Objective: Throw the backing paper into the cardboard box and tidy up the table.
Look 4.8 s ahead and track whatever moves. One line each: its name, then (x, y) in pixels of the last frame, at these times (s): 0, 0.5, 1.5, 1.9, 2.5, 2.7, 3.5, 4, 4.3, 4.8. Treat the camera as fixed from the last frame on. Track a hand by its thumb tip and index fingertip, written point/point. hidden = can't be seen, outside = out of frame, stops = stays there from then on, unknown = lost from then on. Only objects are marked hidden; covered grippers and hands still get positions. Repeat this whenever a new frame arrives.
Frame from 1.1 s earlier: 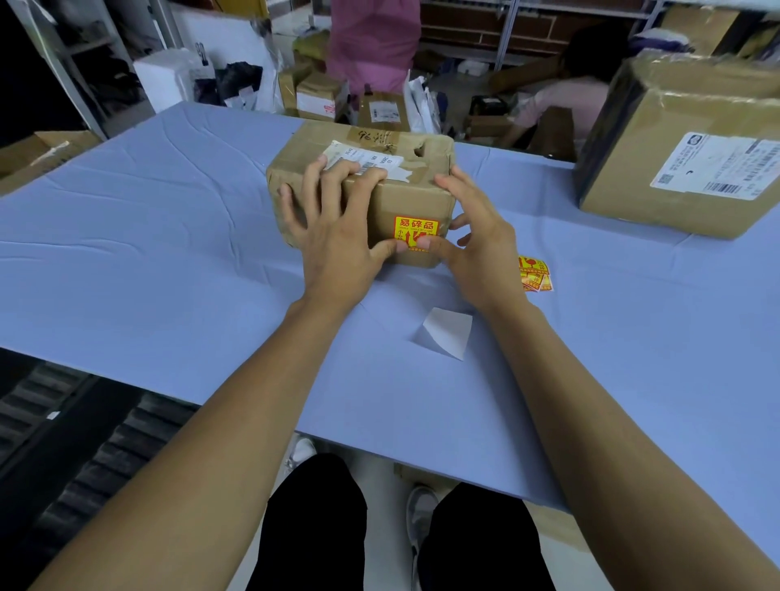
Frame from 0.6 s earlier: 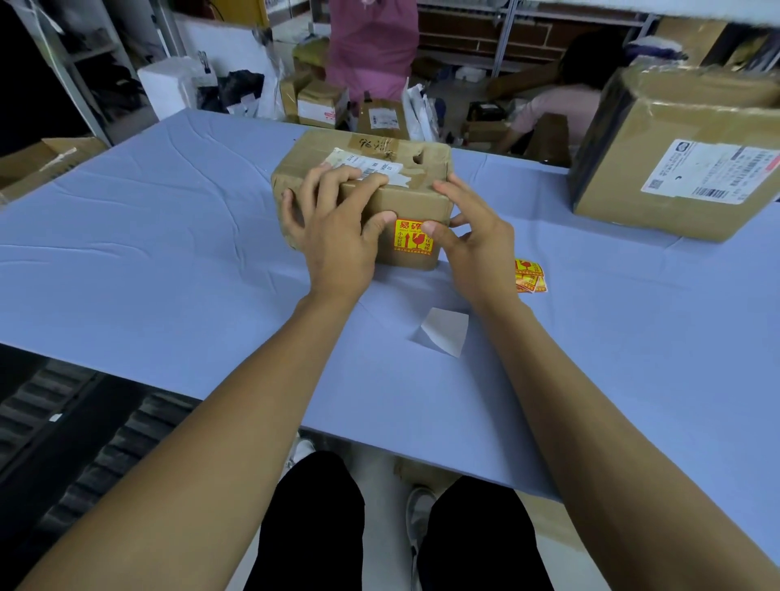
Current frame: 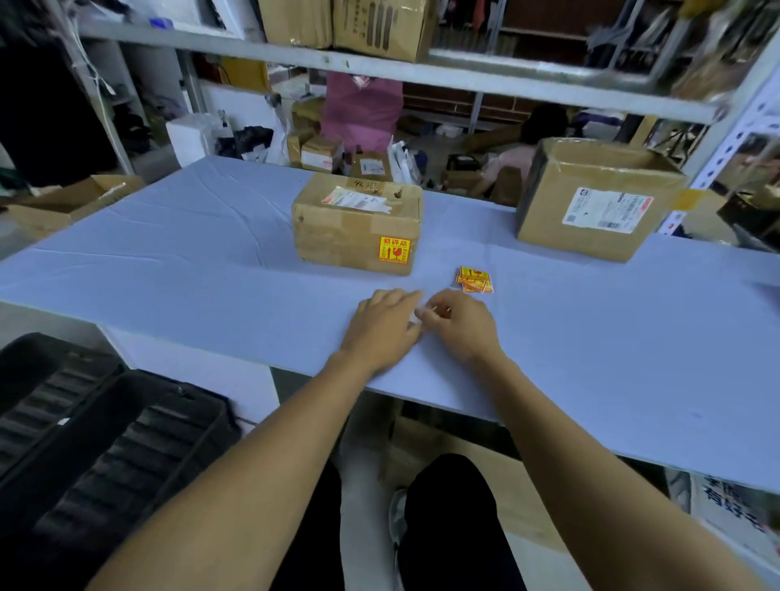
white sticker backing paper: (418, 314) (421, 325) (420, 319) (421, 323) (426, 320) (468, 298) (601, 125) hidden hidden hidden
left hand: (422, 321)/(418, 284) (410, 319)/(408, 324) (415, 318)/(420, 311) (420, 323)/(422, 322) (429, 329)/(434, 322) (473, 296)/(465, 306) (610, 118)/(606, 125) (584, 128)/(576, 145) (541, 153)/(530, 150) (345, 224)/(334, 167)
right hand: (424, 304)/(430, 317) (436, 315)/(430, 314) (425, 321)/(420, 327) (424, 322)/(425, 331) (434, 324)/(433, 326) (493, 311)/(476, 307) (691, 134)/(674, 149) (646, 148)/(635, 155) (625, 155)/(615, 173) (393, 225)/(408, 189)

